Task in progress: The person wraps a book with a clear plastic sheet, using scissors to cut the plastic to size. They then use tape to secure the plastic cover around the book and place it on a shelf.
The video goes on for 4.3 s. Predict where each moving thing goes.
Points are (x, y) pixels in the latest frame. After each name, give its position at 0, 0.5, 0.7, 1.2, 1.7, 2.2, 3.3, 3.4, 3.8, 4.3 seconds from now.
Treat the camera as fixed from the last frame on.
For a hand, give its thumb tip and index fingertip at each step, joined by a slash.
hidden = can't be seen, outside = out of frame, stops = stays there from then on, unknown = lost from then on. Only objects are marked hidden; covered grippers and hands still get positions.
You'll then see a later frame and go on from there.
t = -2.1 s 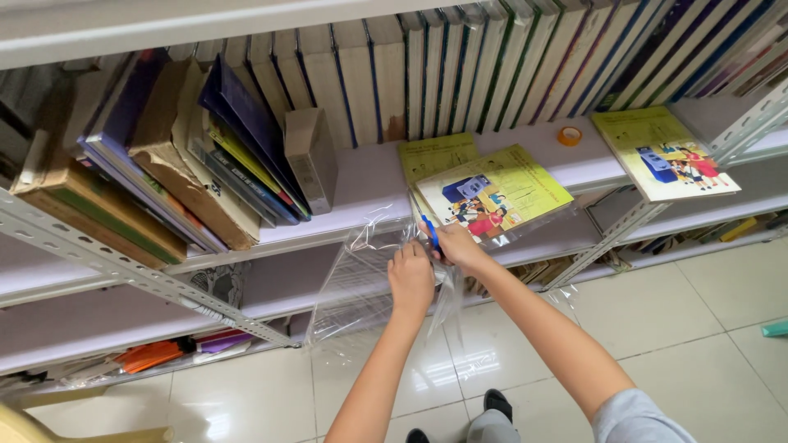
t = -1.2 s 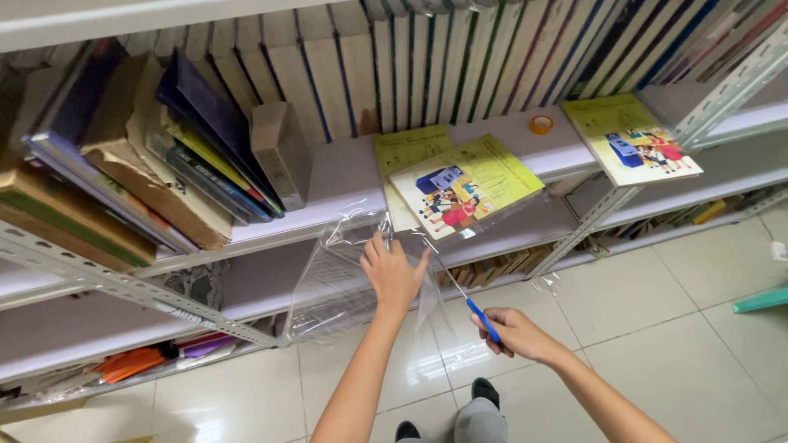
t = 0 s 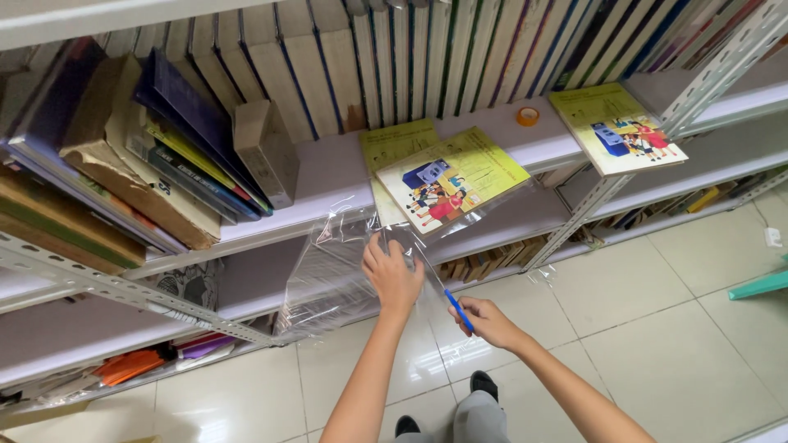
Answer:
blue-handled scissors: (446, 292) (440, 290) (439, 285) (439, 284) (438, 282) (433, 267) (406, 227) (404, 225) (395, 215) (387, 206)
right hand: (452, 309)/(461, 324) (446, 305)/(455, 323) (446, 304)/(453, 321) (445, 300)/(455, 318) (446, 298)/(454, 317) (440, 278)/(446, 295) (407, 236)/(423, 258) (404, 233)/(421, 254) (394, 222)/(411, 245) (384, 210)/(399, 232)

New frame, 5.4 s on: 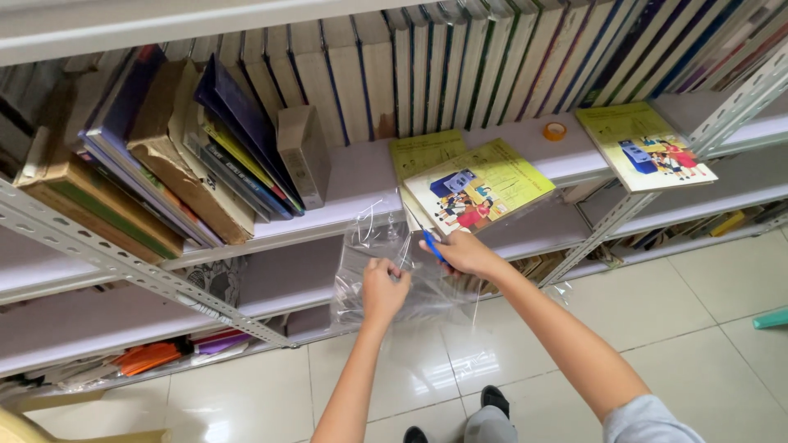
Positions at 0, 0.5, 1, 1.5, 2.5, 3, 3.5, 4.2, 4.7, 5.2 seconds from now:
blue-handled scissors: (426, 235) (438, 248) (416, 227) (422, 233) (415, 225) (415, 227) (410, 218) (414, 216) (408, 226) (423, 241)
clear plastic sheet: (388, 277) (382, 297) (380, 298) (383, 301) (384, 303) (386, 302) (385, 303) (384, 306) (382, 309) (396, 355)
left hand: (404, 271)/(394, 276) (378, 272)/(372, 274) (375, 276)/(367, 279) (374, 275)/(366, 281) (379, 278)/(371, 283) (377, 280)/(368, 285) (376, 282)/(369, 286) (374, 284)/(367, 287) (368, 288)/(360, 294) (393, 285)/(384, 288)
right hand: (421, 244)/(446, 266) (437, 255)/(456, 277) (411, 232)/(430, 255) (419, 241)/(439, 264) (409, 228)/(428, 253) (408, 230)/(427, 260) (405, 222)/(424, 247) (409, 216)/(427, 243) (403, 232)/(425, 254) (432, 258)/(450, 272)

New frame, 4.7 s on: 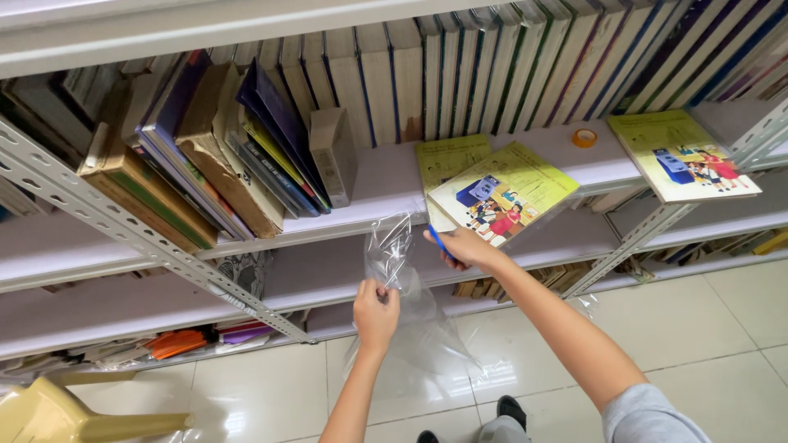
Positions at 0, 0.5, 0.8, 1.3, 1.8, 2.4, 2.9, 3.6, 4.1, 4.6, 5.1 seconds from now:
blue-handled scissors: (431, 229) (446, 244) (526, 220) (644, 180) (664, 168) (679, 170) stops
clear plastic sheet: (401, 310) (413, 356) (429, 335) stops
yellow-green illustrated book: (504, 194) (504, 194) (504, 194) (506, 189) (520, 184) (506, 187) (471, 184) (483, 179) stops
orange tape roll: (584, 138) (584, 138) (584, 138) (584, 138) (584, 138) (584, 138) (584, 138) (584, 138) (593, 132) (658, 142) (605, 178)
left hand: (390, 288)/(382, 293) (414, 286)/(406, 289) (448, 250)/(442, 259) (464, 226)/(461, 229) (465, 216)/(449, 221) (445, 208)/(428, 211) (408, 204)/(394, 206) (582, 179)/(582, 176) (611, 142)/(614, 120) (678, 148)/(671, 140) (636, 166)/(625, 171)
right hand: (426, 234)/(447, 257) (454, 261)/(472, 276) (532, 238)/(541, 254) (645, 195)/(656, 204) (678, 174)/(683, 182) (575, 196)/(572, 200) (541, 200)/(541, 197) (614, 186)/(610, 188) (682, 174)/(675, 176) (694, 140)/(683, 145) (631, 156)/(624, 150)

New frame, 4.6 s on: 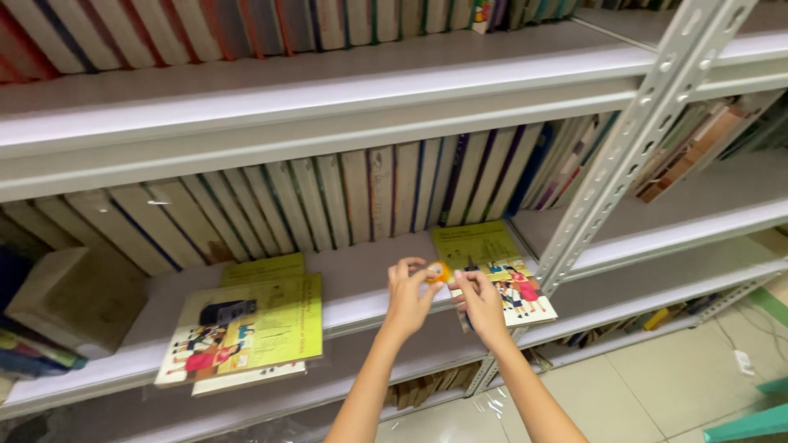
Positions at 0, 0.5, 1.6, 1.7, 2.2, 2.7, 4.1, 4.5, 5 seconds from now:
orange tape roll: (437, 273) (345, 334) (308, 360) (316, 358) (320, 354) (328, 350) (341, 354) (347, 346) (350, 339)
left hand: (440, 288)/(436, 278) (343, 337)/(339, 340) (298, 382)/(302, 365) (303, 383)/(308, 365) (302, 376)/(311, 355) (305, 372)/(317, 356) (342, 370)/(337, 350) (333, 363)/(336, 342) (335, 358)/(338, 336)
right hand: (458, 277)/(454, 279) (353, 318)/(355, 306) (318, 364)/(317, 352) (315, 366)/(321, 353) (334, 354)/(327, 346) (338, 352)/(337, 343) (344, 352)/(361, 349) (364, 342)/(358, 337) (370, 339)/(360, 334)

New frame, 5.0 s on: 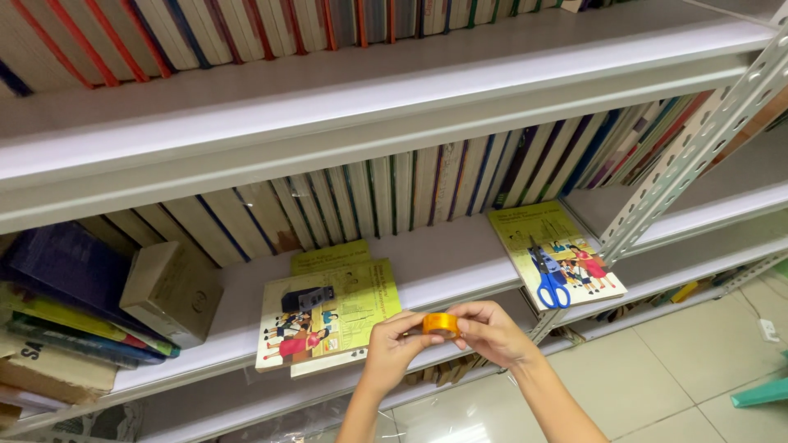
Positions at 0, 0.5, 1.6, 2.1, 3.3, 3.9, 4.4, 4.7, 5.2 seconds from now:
orange tape roll: (441, 324) (445, 323) (429, 319) (432, 322) (426, 313) (443, 346) (446, 347) (443, 346) (417, 350)
left hand: (437, 342)/(436, 320) (443, 338)/(444, 316) (421, 329)/(422, 308) (421, 334)/(422, 314) (432, 332)/(424, 314) (438, 357)/(440, 333) (438, 359)/(445, 335) (432, 357)/(439, 333) (411, 358)/(413, 335)
right hand: (463, 323)/(451, 318) (468, 322)/(460, 318) (451, 322)/(438, 321) (443, 320)/(441, 323) (438, 304)/(427, 307) (460, 346)/(450, 346) (465, 352)/(453, 347) (463, 345)/(452, 342) (440, 349)/(427, 347)

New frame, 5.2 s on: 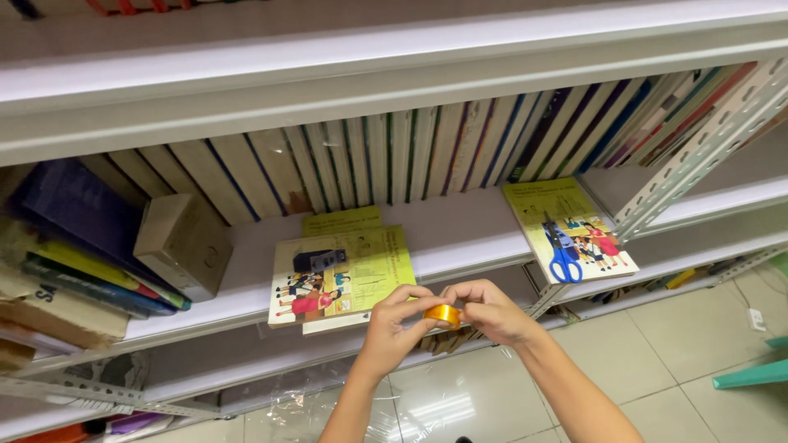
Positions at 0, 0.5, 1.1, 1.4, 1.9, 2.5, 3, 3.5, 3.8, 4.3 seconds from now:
orange tape roll: (442, 315) (404, 323) (348, 340) (342, 349) (347, 353) (377, 314) (466, 293) (513, 280) (500, 266) (486, 251)
left hand: (437, 322)/(441, 300) (395, 331)/(399, 310) (337, 351)/(339, 325) (328, 360)/(334, 334) (333, 361)/(340, 337) (374, 322)/(359, 297) (469, 315)/(466, 300) (515, 303)/(512, 290) (509, 291)/(495, 273) (498, 281)/(483, 259)
right hand: (463, 316)/(451, 313) (427, 319)/(415, 318) (375, 339)/(364, 336) (368, 350)/(354, 345) (375, 346)/(362, 347) (402, 324)/(391, 313) (489, 309)/(494, 278) (539, 285)/(547, 276) (530, 276)/(533, 267) (501, 232)/(510, 224)

